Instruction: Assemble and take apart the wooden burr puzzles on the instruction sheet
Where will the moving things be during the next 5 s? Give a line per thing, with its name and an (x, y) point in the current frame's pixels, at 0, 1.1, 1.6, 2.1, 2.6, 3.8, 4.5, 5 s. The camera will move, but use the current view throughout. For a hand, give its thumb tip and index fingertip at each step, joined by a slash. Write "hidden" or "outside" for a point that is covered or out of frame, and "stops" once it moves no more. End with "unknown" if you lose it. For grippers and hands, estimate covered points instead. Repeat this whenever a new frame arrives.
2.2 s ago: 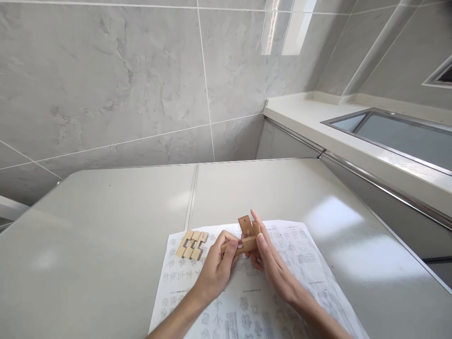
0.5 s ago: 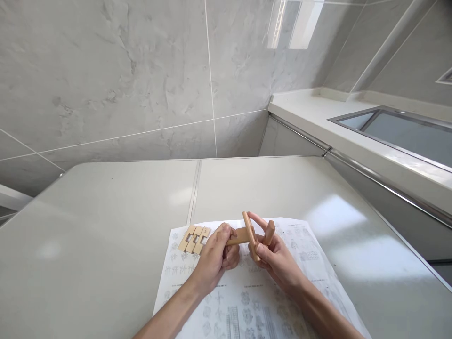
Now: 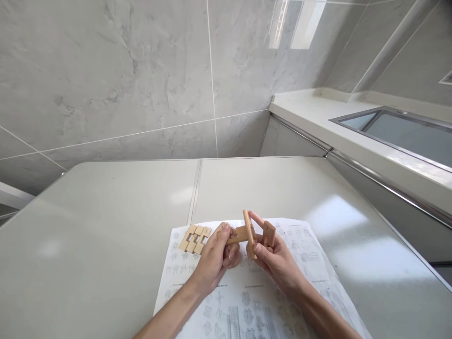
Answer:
dark wooden flat-slat burr puzzle: (249, 234) (244, 234) (237, 227) (244, 236) (249, 257) (255, 276) (253, 266) (248, 258)
left hand: (229, 223)/(235, 241) (232, 225)/(234, 246) (230, 224)/(232, 237) (238, 229)/(235, 244) (243, 234)/(245, 255) (259, 252)/(253, 265) (247, 239)/(245, 261) (236, 230)/(243, 244)
right hand: (251, 242)/(248, 213) (246, 243)/(239, 223) (279, 213)/(258, 223) (273, 214)/(265, 225) (267, 222)/(257, 234) (264, 253)/(260, 258) (261, 234)/(251, 251) (251, 237)/(246, 239)

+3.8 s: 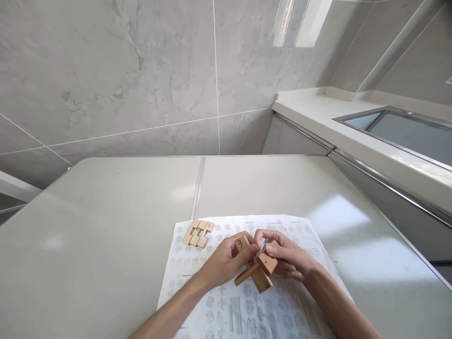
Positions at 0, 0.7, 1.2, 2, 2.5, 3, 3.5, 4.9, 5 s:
dark wooden flat-slat burr puzzle: (256, 267) (255, 258) (249, 251) (245, 254) (245, 247) (244, 247) (250, 244) (250, 237) (250, 237)
left hand: (261, 244)/(254, 258) (249, 232)/(247, 253) (239, 224)/(244, 238) (237, 224)/(244, 235) (257, 263)/(247, 237) (255, 261)/(243, 236) (258, 257)/(249, 227) (258, 252)/(243, 216) (257, 249)/(245, 217)
right hand: (266, 245)/(261, 251) (263, 228)/(253, 244) (253, 230)/(248, 233) (250, 234)/(240, 224) (250, 232)/(241, 223) (249, 231)/(242, 226) (257, 223)/(257, 232) (253, 222)/(253, 234) (253, 222)/(253, 234)

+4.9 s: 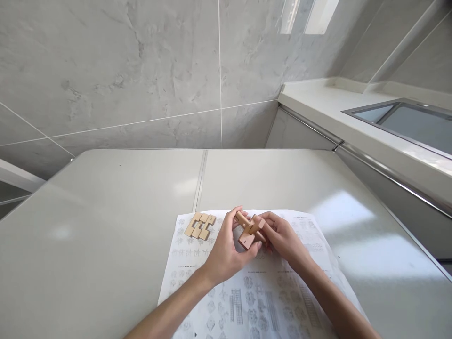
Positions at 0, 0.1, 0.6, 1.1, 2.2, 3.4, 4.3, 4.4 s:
dark wooden flat-slat burr puzzle: (251, 230) (251, 230) (253, 231) (272, 213) (293, 208) stops
light wooden notched-block burr puzzle: (200, 226) (200, 226) (200, 226) (200, 226) (200, 226) (202, 227) (234, 231) (234, 231)
left hand: (259, 245)/(244, 210) (258, 242)/(246, 210) (258, 243)/(252, 215) (260, 247)/(254, 212) (256, 249)/(261, 229) (217, 247)/(215, 218) (237, 251)/(233, 222) (237, 251)/(231, 220)
right hand: (255, 216)/(254, 227) (255, 215)/(254, 227) (260, 213)/(258, 226) (283, 202)/(280, 209) (312, 197)/(308, 202) (245, 234)/(241, 240) (248, 233)/(249, 235) (244, 239)/(248, 237)

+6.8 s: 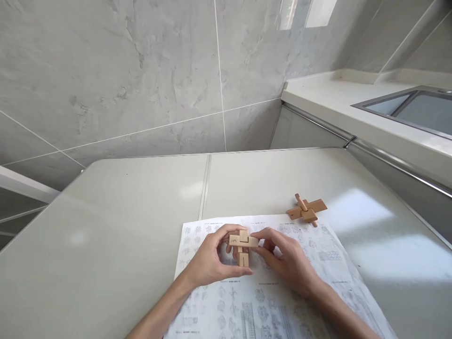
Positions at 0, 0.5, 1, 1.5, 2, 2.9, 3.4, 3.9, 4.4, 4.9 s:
light wooden notched-block burr puzzle: (243, 245) (244, 245) (231, 230) (234, 232) (234, 231) (241, 239) (242, 241) (243, 245) (256, 228) (277, 211)
left hand: (256, 276)/(248, 234) (256, 276)/(248, 235) (241, 247)/(232, 217) (245, 250)/(235, 220) (246, 248)/(236, 220) (253, 256)/(245, 225) (257, 263)/(249, 228) (256, 275)/(250, 231) (253, 265)/(241, 218) (252, 259)/(244, 221)
right hand: (259, 245)/(253, 242) (257, 246)/(252, 242) (248, 257)/(243, 246) (245, 255)/(253, 253) (254, 243)/(253, 240) (258, 244)/(250, 237) (259, 246)/(249, 240) (254, 247)/(255, 254) (266, 226)/(272, 250) (281, 212)/(274, 222)

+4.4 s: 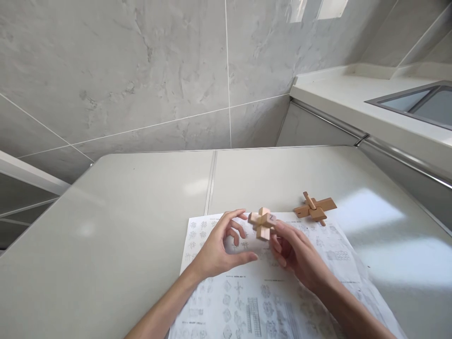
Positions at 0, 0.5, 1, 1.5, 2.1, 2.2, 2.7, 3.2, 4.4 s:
light wooden notched-block burr puzzle: (263, 223) (285, 207) stops
left hand: (260, 259)/(248, 213) (259, 254)/(250, 217) (247, 247)/(254, 249) (243, 248)/(250, 256) (242, 250)/(250, 255) stops
right hand: (274, 221)/(278, 246) (289, 209)/(281, 219) (269, 223)/(272, 238) (268, 222)/(269, 234) (266, 223)/(269, 234) (266, 222)/(269, 234) (267, 221)/(273, 237) (266, 221)/(271, 239) (264, 221)/(270, 240)

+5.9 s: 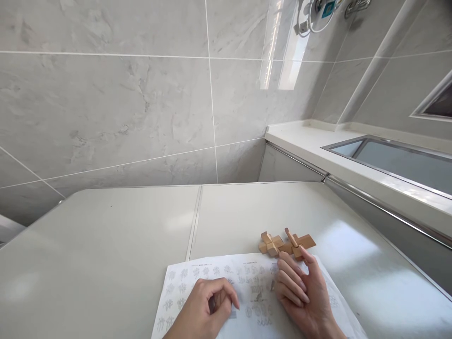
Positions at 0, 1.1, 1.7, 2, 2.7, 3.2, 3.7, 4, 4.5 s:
dark wooden flat-slat burr puzzle: (296, 245) (301, 244) (267, 273) (248, 285) (242, 303) (236, 300) (233, 295) (231, 294) (231, 298)
left hand: (233, 304)/(236, 317) (232, 304)/(236, 317) (235, 298)/(239, 307) (241, 310)/(235, 269) outside/(243, 268) outside/(240, 284) outside/(236, 284) outside/(235, 278) outside/(237, 289)
right hand: (298, 246)/(301, 277) (297, 247)/(306, 275) (254, 283)/(274, 318) (246, 296)/(263, 336) (240, 311)/outside (241, 307)/(251, 337) (239, 307)/outside (241, 305)/(248, 338) (244, 309)/outside

